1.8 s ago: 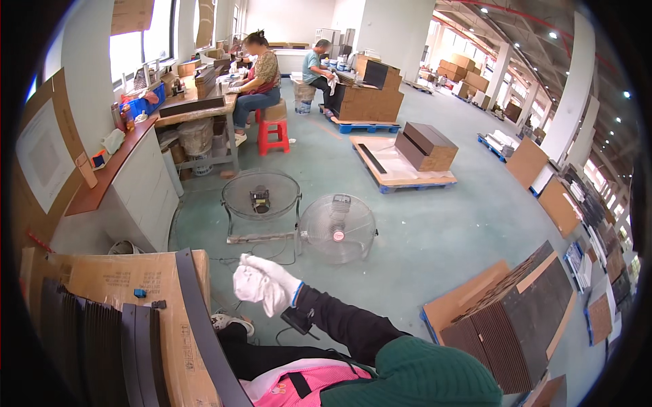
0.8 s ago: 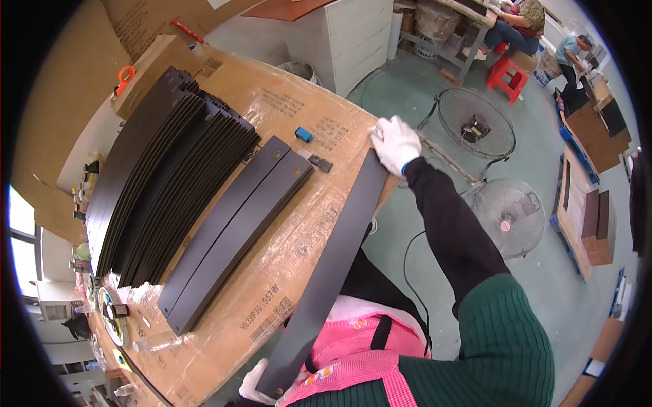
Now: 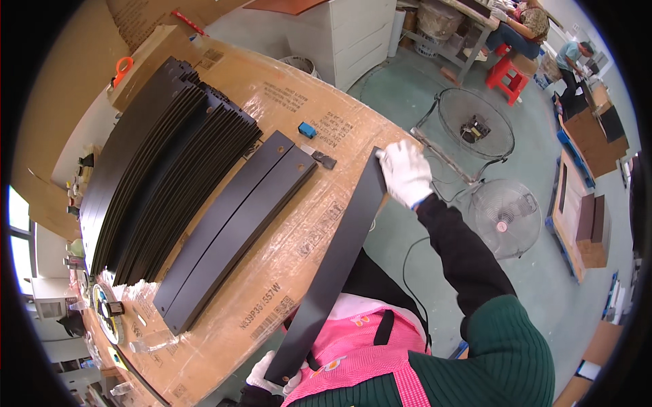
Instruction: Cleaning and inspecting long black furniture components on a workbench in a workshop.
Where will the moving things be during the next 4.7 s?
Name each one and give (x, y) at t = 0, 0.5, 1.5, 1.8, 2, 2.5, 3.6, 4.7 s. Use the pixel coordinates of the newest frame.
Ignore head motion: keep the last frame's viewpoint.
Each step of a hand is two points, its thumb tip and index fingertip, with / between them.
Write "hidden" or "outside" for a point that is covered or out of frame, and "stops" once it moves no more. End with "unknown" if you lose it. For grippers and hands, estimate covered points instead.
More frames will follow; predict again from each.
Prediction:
long black panel: (336, 259) (343, 264) (345, 269) (348, 267) (344, 272) (341, 276) (336, 274) (338, 268)
white wiping cloth: (391, 181) (406, 189) (400, 184) (419, 182) (401, 181) (401, 175) (381, 172) (397, 181)
left hand: (292, 368)/(296, 359) (299, 386)/(283, 359) (298, 382)/(287, 356) (296, 380)/(283, 357) (293, 374)/(288, 355) (284, 352)/(300, 354) (279, 346)/(300, 352) (278, 343)/(304, 352)
right hand: (383, 157)/(392, 157) (392, 157)/(400, 155) (385, 154)/(391, 150) (404, 158)/(407, 153) (386, 153)/(388, 147) (393, 162)/(397, 154) (378, 158)/(382, 155) (384, 156)/(383, 153)

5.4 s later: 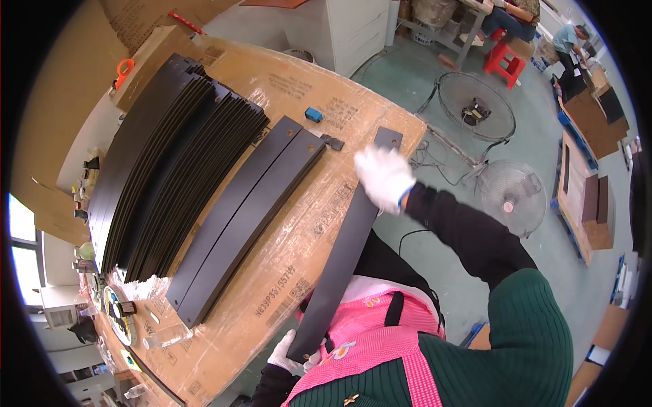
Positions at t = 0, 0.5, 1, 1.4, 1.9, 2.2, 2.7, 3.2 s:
long black panel: (347, 247) (351, 245) (355, 239) (355, 243) (361, 245) (355, 252) stops
white wiping cloth: (373, 186) (388, 139) (398, 140) (404, 168) (439, 164) (400, 160) (431, 168) (407, 164)
left hand: (287, 328)/(313, 332) (286, 331)/(311, 332) (288, 331)/(309, 333) (294, 339)/(309, 339) (299, 335)/(309, 333) (300, 338)/(313, 334) (297, 338)/(310, 332) (296, 333)/(317, 336)
right hand: (373, 165)/(372, 160) (383, 128)/(385, 124) (390, 112)/(394, 109) (384, 143)/(386, 137) (421, 133)/(427, 132) (385, 132)/(387, 126) (417, 140)/(422, 136) (397, 133)/(404, 130)

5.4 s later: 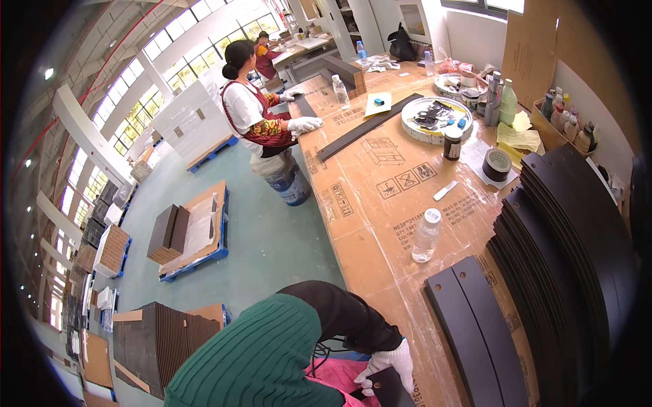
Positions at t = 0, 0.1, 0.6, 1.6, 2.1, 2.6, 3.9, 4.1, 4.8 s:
long black panel: (395, 395) (395, 394) (394, 394) (394, 393) (393, 394) (395, 396) (392, 397) (393, 397) outside
left hand: (410, 389)/(382, 401) (412, 389)/(382, 401) (411, 389)/(381, 400) (409, 390)/(385, 399) (412, 390)/(385, 401) (411, 393)/(381, 403) (409, 391)/(379, 405) (410, 392)/(380, 406) (399, 379)/(361, 388)

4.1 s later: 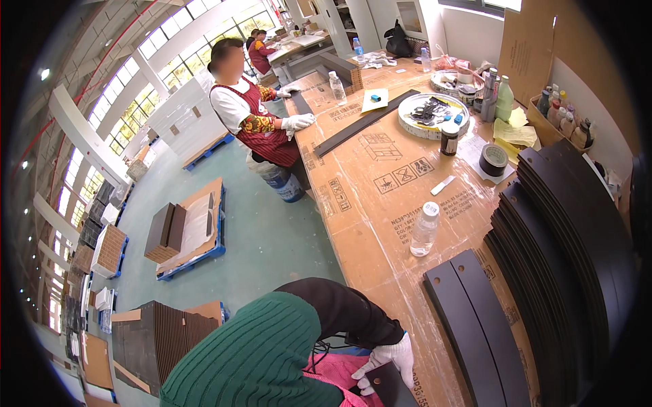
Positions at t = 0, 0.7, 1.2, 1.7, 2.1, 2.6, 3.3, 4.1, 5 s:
long black panel: (393, 392) outside outside outside (450, 399) outside (407, 375) outside outside
left hand: (410, 386)/(381, 401) (399, 374)/(361, 383) (423, 345)/(387, 355) (431, 354)/(400, 362) (428, 359)/(405, 369) (408, 356)/(384, 376) (422, 375)/(409, 383) (423, 370)/(404, 386) (422, 350)/(401, 374)

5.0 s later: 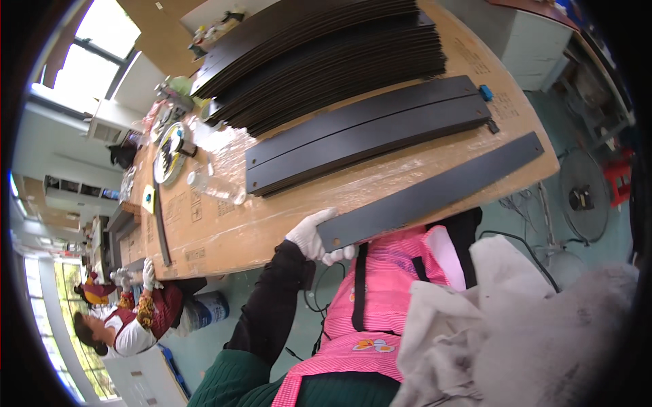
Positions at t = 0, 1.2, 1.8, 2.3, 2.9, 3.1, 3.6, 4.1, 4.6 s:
white wiping cloth: (458, 326) (450, 269) (408, 286) (374, 289) (399, 289) (408, 290) (437, 263) (440, 262) (396, 262)
right hand: (466, 314)/(469, 248) (423, 312)/(390, 270) (381, 321)/(341, 281) (332, 319)/(290, 281) (341, 324)/(309, 286) (352, 329)/(322, 290) (387, 329)/(371, 294) (416, 328)/(410, 294) (343, 322)/(327, 287)

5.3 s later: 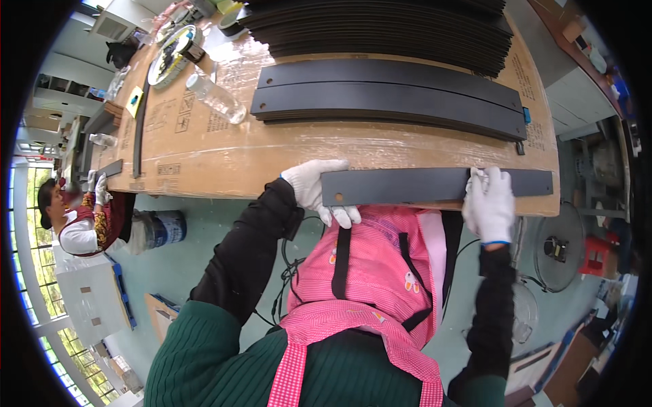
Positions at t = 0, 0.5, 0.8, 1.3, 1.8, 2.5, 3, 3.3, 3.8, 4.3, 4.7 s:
long black panel: (443, 184) (455, 181) (452, 184) (473, 191) (456, 201) (477, 217) (464, 201) (501, 186) (451, 199) (463, 180) (401, 205)
white wiping cloth: (474, 198) (367, 178) (540, 196) (385, 165) (539, 178) (494, 194) (471, 189) (422, 179) (475, 201) (513, 219) (392, 264)
left hand: (344, 158)/(366, 197) (330, 165)/(344, 198) (327, 165)/(342, 193) (336, 211)/(346, 193) (312, 213)/(328, 204) (319, 243)/(332, 222) (323, 235)/(339, 177) (331, 224)/(340, 157) (341, 215)/(344, 169) (330, 178)/(329, 143) (302, 192)/(287, 178)
right hand: (476, 175)/(487, 178) (362, 171)/(366, 168) (553, 172)/(553, 181) (358, 188)/(362, 181) (548, 166)/(548, 177) (490, 198)/(501, 192) (475, 189)/(472, 189) (409, 183)/(404, 182) (553, 177)/(554, 180) (506, 212)/(505, 192) (375, 266)/(362, 239)

